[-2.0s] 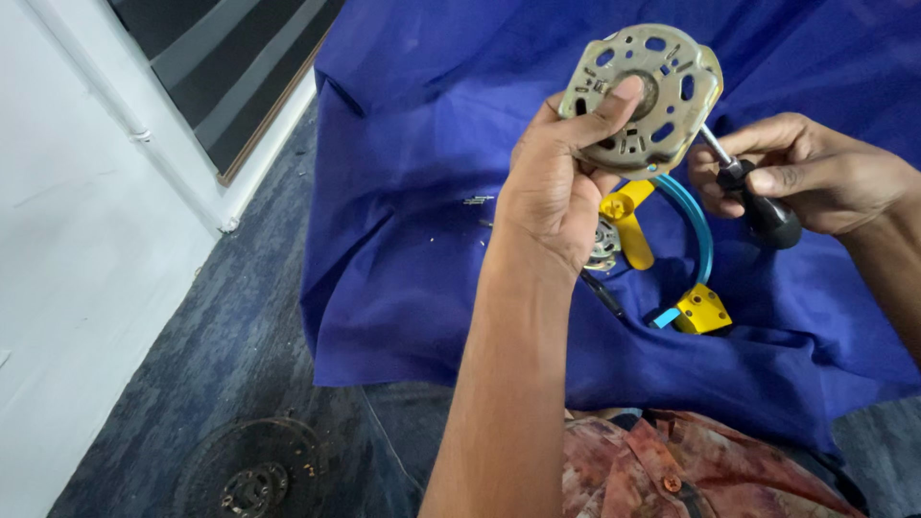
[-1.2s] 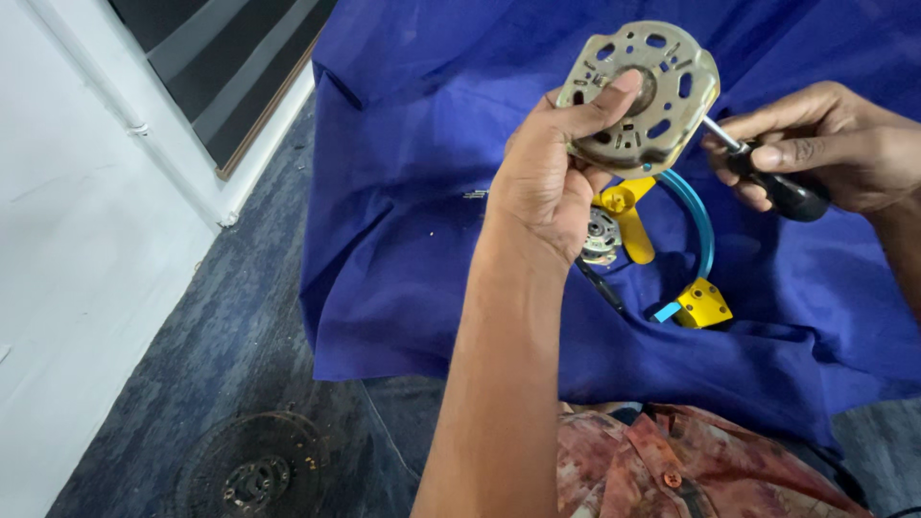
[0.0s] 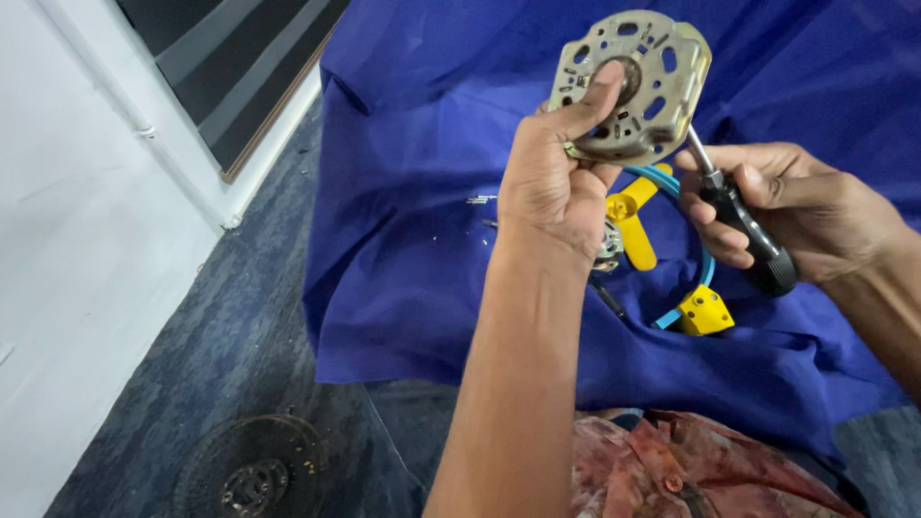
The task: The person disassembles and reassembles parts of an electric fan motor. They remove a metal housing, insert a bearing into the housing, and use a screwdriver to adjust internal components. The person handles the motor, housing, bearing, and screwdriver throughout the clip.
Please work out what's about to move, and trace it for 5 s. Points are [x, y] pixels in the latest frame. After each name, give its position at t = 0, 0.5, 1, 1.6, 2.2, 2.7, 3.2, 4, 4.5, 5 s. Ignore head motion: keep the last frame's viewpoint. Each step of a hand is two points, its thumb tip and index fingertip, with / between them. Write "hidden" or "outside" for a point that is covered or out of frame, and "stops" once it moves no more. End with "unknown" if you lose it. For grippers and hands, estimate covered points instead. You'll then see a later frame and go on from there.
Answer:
brass-coloured metal motor housing: [630, 88] [565, 92] [636, 95] [653, 109] [715, 133] [725, 111] [730, 99] [755, 77] [770, 71] [780, 68]
black-handled screwdriver: [727, 201] [721, 179] [750, 157] [751, 165] [753, 184] [782, 158] [796, 155] [820, 156] [821, 160] [828, 161]
left hand: [607, 83]/[611, 72] [538, 96]/[547, 83] [649, 75]/[604, 69] [672, 96]/[627, 81] [658, 144]/[719, 80] [663, 142]/[732, 30] [680, 147]/outside [751, 53]/[633, 1] [742, 70]/[699, 32] [787, 37]/[726, 10]
right hand: [752, 169]/[684, 174] [723, 127]/[676, 142] [726, 92]/[715, 122] [718, 102]/[722, 141] [765, 68]/[713, 115] [777, 78]/[721, 102] [745, 97]/[731, 80] [769, 102]/[767, 48] [771, 94]/[774, 38] [781, 96]/[793, 25]

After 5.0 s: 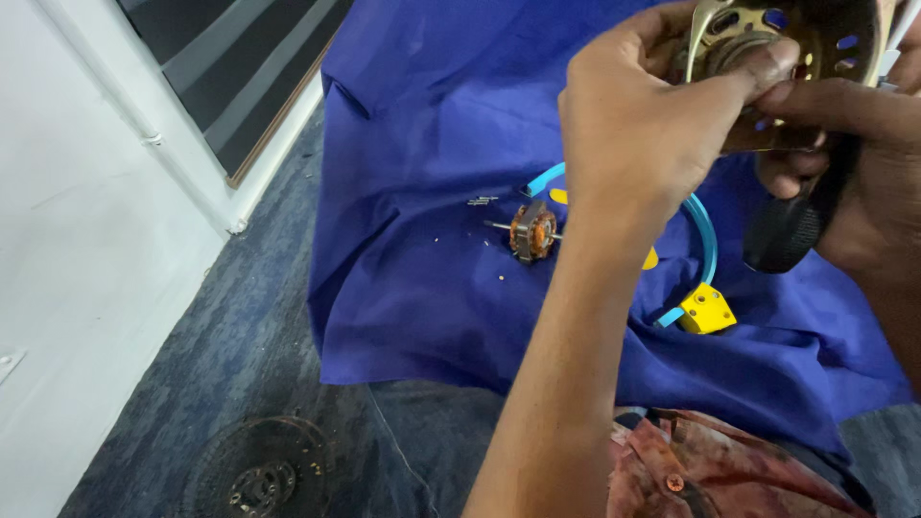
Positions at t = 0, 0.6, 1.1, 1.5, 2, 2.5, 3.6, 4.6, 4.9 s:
brass-coloured metal motor housing: [781, 69] [591, 93] [565, 76] [574, 60] [592, 64] [586, 77] [596, 54] [705, 70] [705, 80]
black-handled screwdriver: [832, 161] [792, 143] [755, 122] [759, 117] [784, 103] [751, 175] [831, 122] [781, 102] [796, 99]
left hand: [788, 39]/[727, 12] [590, 85]/[564, 90] [561, 64]/[517, 31] [578, 56]/[541, 5] [588, 53]/[547, 5] [582, 66]/[552, 15] [587, 34]/[555, 2] [705, 62]/[662, 16] [690, 61]/[645, 27]
right hand: [783, 97]/[795, 26] [772, 113]/[729, 87] [751, 135]/[734, 103] [759, 131]/[742, 101] [794, 107]/[773, 86] [749, 133]/[711, 204] [769, 132]/[791, 177] [715, 95]/[706, 97] [717, 88]/[713, 92]

